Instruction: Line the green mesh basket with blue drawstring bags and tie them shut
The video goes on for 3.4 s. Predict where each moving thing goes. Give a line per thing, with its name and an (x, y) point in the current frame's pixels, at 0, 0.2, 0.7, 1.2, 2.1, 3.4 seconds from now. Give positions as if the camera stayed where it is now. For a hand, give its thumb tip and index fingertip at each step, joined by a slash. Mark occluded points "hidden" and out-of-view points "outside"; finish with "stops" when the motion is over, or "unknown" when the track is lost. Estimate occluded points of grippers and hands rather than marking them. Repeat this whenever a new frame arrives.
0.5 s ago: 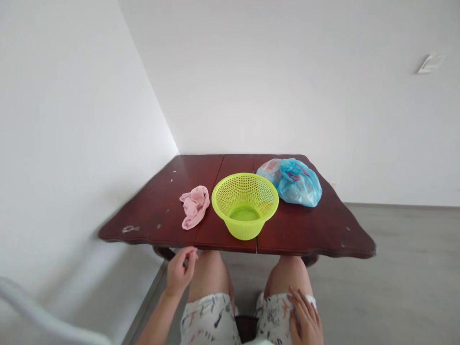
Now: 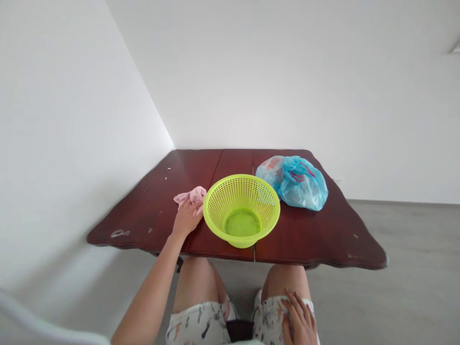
pink cloth: (188, 206) (189, 205) (190, 202) (196, 202) (194, 203) (154, 191)
right hand: (287, 318)/(281, 301) (286, 315)/(279, 299) (288, 310)/(284, 294) (268, 306)/(259, 292) (256, 292)/(248, 286) (291, 258)/(286, 250)

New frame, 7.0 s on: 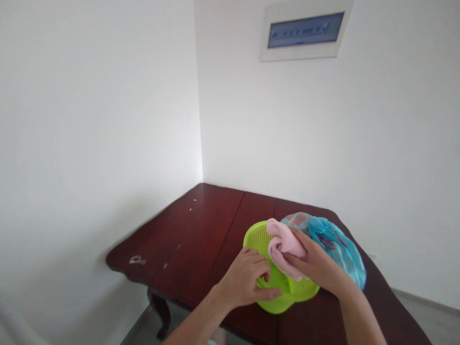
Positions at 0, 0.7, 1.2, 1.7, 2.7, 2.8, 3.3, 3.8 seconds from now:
pink cloth: hidden (269, 253) (236, 227) (196, 234) (212, 239) stops
left hand: (283, 302)/(265, 281) (266, 257)/(274, 246) (235, 234)/(220, 212) (199, 235)/(183, 227) (210, 256)/(194, 237) (209, 261)/(194, 241) (213, 267)/(203, 245) (210, 275)/(210, 258)

